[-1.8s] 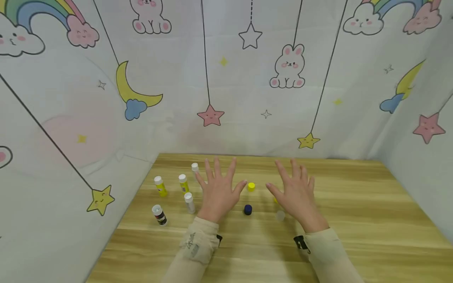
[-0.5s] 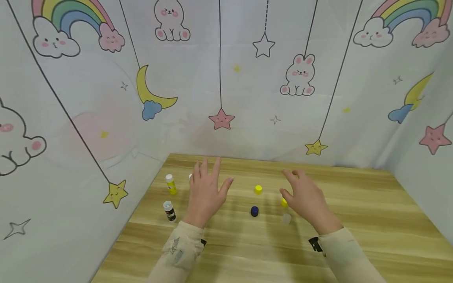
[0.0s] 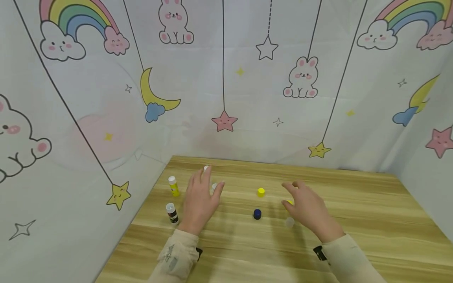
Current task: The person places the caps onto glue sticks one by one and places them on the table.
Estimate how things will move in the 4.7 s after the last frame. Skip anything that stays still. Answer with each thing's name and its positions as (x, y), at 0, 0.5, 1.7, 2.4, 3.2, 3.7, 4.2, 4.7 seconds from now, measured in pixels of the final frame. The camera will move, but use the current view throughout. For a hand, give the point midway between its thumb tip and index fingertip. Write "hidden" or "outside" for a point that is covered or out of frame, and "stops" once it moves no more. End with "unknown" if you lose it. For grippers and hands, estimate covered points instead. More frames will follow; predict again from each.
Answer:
white glue stick: (201, 200) (201, 200) (201, 200) (200, 200) (201, 198) (205, 195) (211, 192) (214, 191)
left hand: (214, 173) (207, 181) (199, 194) (201, 199) (200, 198) (204, 195) (210, 191) (213, 191)
right hand: (278, 193) (278, 203) (281, 218) (283, 219) (284, 217) (285, 213) (284, 210) (280, 208)

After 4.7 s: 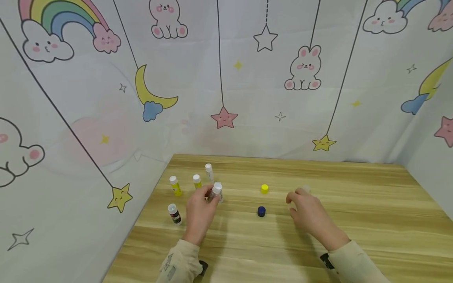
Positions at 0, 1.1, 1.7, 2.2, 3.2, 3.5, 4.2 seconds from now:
white glue stick: (215, 191) (230, 193) (240, 195) (247, 199) (262, 203) (264, 204) (266, 205)
clear plastic cap: hidden (289, 199) (285, 196) (286, 194) (282, 196) (281, 198) (280, 201)
left hand: (214, 190) (230, 193) (239, 195) (245, 198) (259, 203) (260, 204) (263, 205)
right hand: (284, 205) (280, 199) (278, 196) (278, 191) (274, 194) (274, 196) (273, 198)

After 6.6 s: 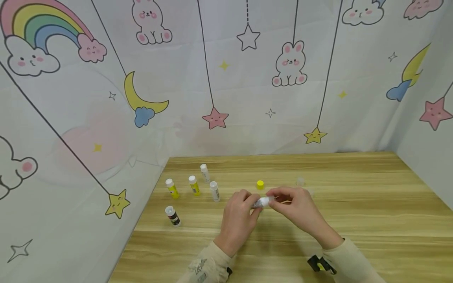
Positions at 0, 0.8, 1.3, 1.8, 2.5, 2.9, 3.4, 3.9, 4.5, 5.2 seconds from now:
white glue stick: (260, 203) (260, 204) (262, 202) (259, 199) (263, 197) (268, 196) (282, 196) (296, 196) (312, 196) (329, 196)
clear plastic cap: (270, 200) (268, 201) (267, 200) (266, 195) (276, 192) (281, 191) (294, 191) (307, 191) (324, 190) (342, 191)
left hand: (257, 204) (258, 203) (257, 202) (257, 199) (246, 198) (238, 197) (225, 195) (214, 195) (191, 195) (177, 201)
right hand: (263, 197) (262, 198) (260, 197) (259, 192) (267, 190) (271, 189) (285, 189) (297, 189) (313, 189) (330, 188)

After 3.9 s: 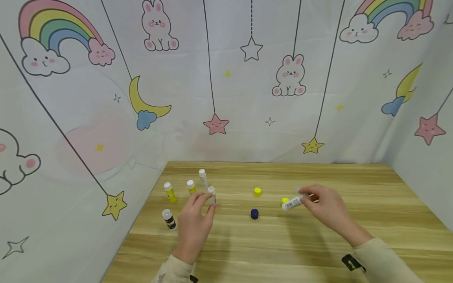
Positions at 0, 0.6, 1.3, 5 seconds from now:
white glue stick: (293, 203) (308, 203) (325, 204) (415, 224)
clear plastic cap: (304, 198) (320, 198) (337, 199) hidden
black glue stick: (169, 219) (169, 219) (169, 219) (173, 207)
left hand: (212, 199) (189, 198) (175, 203) (175, 203)
right hand: (294, 196) (309, 196) (326, 196) (408, 206)

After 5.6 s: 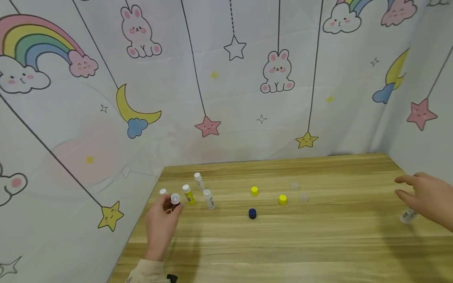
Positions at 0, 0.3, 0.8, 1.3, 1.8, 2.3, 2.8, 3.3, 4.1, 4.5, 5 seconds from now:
black glue stick: (173, 203) (177, 199) (183, 194) (190, 190) (198, 187) (203, 185) (209, 184) (215, 184) (216, 186) (218, 186) (220, 188)
left hand: (177, 200) (180, 197) (187, 192) (194, 187) (201, 184) (207, 182) (211, 181) (218, 182) (220, 183) (221, 184) (223, 185)
right hand: (391, 187) (375, 184) (351, 179) (330, 180) (313, 181) (298, 187) (284, 194) (265, 201) (249, 207) (244, 209) (243, 211)

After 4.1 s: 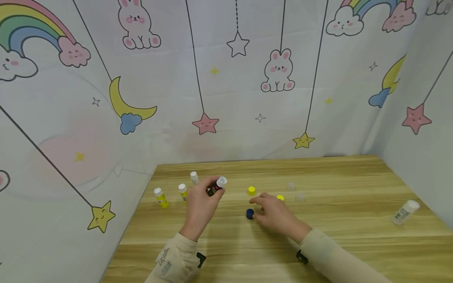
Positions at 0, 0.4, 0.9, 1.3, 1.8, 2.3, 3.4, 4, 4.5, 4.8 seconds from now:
black glue stick: (216, 186) (217, 186) (220, 189) (219, 188) (220, 187) (221, 187) (231, 188) (236, 189) (239, 191) (241, 192)
dark blue cap: (250, 213) (250, 213) (250, 213) (251, 213) (260, 202) (268, 195) (271, 187) (267, 186) stops
left hand: (219, 183) (221, 184) (223, 185) (222, 186) (223, 185) (224, 184) (234, 186) (238, 187) (242, 189) (243, 190)
right hand: (247, 208) (243, 209) (241, 212) (242, 212) (252, 203) (259, 196) (262, 187) (260, 186) stops

